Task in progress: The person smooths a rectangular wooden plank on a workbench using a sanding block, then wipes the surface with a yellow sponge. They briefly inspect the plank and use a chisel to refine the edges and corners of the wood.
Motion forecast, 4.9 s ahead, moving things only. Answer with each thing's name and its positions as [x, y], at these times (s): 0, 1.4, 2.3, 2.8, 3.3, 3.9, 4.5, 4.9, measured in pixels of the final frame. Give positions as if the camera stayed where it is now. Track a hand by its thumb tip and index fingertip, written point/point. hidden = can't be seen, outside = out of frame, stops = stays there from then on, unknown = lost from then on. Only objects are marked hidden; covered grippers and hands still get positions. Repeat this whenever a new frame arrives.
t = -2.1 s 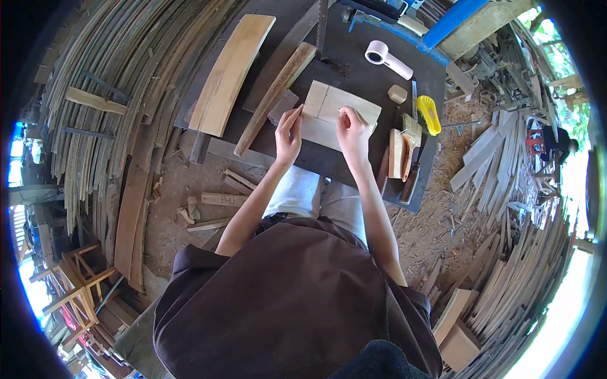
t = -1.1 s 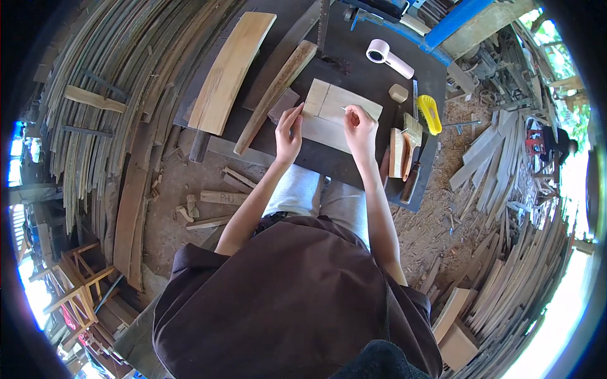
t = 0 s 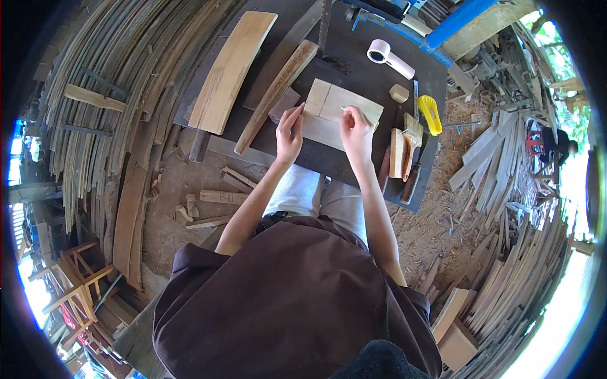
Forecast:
yellow plastic scrub brush: [430, 115] [430, 115] [345, 126] [337, 129] [332, 128] [349, 132] [370, 124] [349, 130]
small thin nail-like stick: [343, 108] [403, 131] [403, 110] stops
right hand: [345, 117]/[345, 111] [390, 161]/[396, 158] [345, 140]/[344, 120] [337, 145]/[332, 125] [331, 145]/[327, 126] [350, 145]/[354, 124] [356, 139]/[369, 119] [346, 147]/[350, 126]

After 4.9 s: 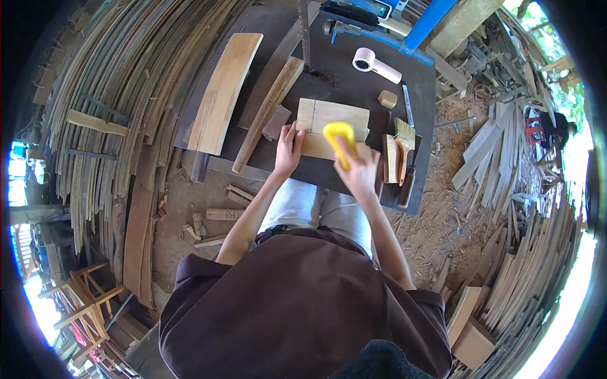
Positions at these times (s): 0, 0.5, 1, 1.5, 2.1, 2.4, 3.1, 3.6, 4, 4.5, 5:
yellow plastic scrub brush: [340, 141] [338, 140] [319, 141] [364, 137] [356, 156] [363, 158] [332, 167] [327, 160] [330, 153] [318, 160] [332, 147]
left hand: [302, 132]/[298, 122] [302, 132]/[299, 122] [299, 132]/[299, 127] [297, 131]/[299, 127] [297, 132]/[299, 123] [298, 131]/[300, 124] [299, 131]/[300, 123] [297, 130]/[300, 123] [296, 130]/[300, 126] [286, 131]/[298, 125] [285, 133]/[296, 124]
right hand: [339, 158]/[340, 137] [337, 157]/[336, 135] [320, 157]/[314, 138] [354, 150]/[363, 129] [346, 169]/[355, 149] [351, 171]/[360, 150] [331, 180]/[329, 161] [327, 173]/[325, 154] [328, 168]/[327, 147] [320, 174]/[313, 155] [329, 161]/[329, 140]

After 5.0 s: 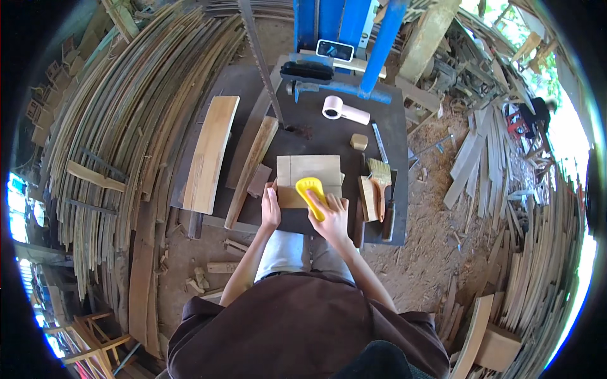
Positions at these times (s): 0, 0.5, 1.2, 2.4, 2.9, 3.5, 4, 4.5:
yellow plastic scrub brush: [312, 196] [302, 208] [298, 205] [294, 211] [293, 193] [297, 184] [304, 159] [312, 172]
right hand: [311, 209]/[309, 190] [306, 218]/[297, 203] [300, 221]/[293, 203] [296, 225]/[289, 207] [295, 209]/[289, 188] [296, 199]/[292, 179] [301, 173]/[300, 153] [311, 186]/[310, 166]

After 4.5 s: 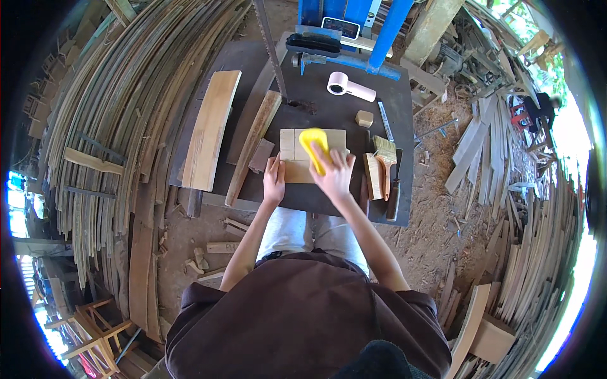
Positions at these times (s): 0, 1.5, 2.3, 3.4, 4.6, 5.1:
yellow plastic scrub brush: [316, 148] [337, 151] [322, 142] [305, 160] [299, 165] [317, 135]
left hand: [282, 162]/[282, 153] [343, 166]/[343, 142] [331, 151]/[324, 125] [313, 168]/[305, 142] [309, 175]/[296, 150] [326, 144]/[319, 119]
right hand: [314, 162]/[313, 142] [348, 163]/[353, 142] [337, 166]/[340, 147] stops

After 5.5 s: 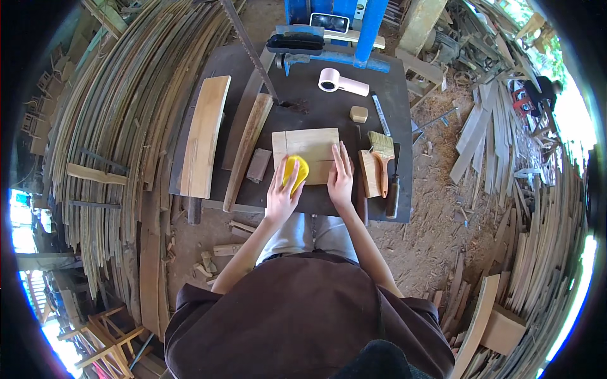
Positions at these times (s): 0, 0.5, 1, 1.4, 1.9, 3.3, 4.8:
yellow plastic scrub brush: [294, 173] [306, 161] [285, 138] [282, 159] [282, 173] [304, 174] [296, 147]
left hand: [302, 183]/[298, 162] [314, 172]/[310, 149] [296, 145]/[284, 124] [294, 165]/[281, 145] [294, 179]/[281, 159] [314, 182]/[304, 160] [298, 159]/[304, 140]
right hand: [333, 167]/[335, 145] [333, 165]/[334, 145] [332, 165]/[333, 144] [334, 165]/[335, 145] [334, 166]/[335, 145] [334, 166]/[335, 146] [337, 163]/[351, 143]

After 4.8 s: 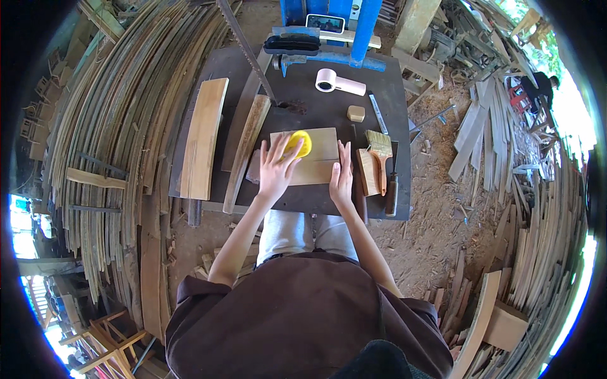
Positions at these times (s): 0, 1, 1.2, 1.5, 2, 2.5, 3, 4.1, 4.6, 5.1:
yellow plastic scrub brush: [296, 147] [337, 141] [319, 150] [300, 165] [294, 161] [334, 157] [312, 152] [299, 156] [324, 172] [326, 166]
left hand: [298, 159]/[303, 141] [336, 153]/[345, 136] [318, 163]/[326, 146] [300, 178]/[307, 161] [294, 175]/[300, 158] [323, 173]/[341, 155] [308, 166]/[320, 149] [296, 171]/[304, 152] [318, 185]/[331, 170] [321, 179]/[334, 162]

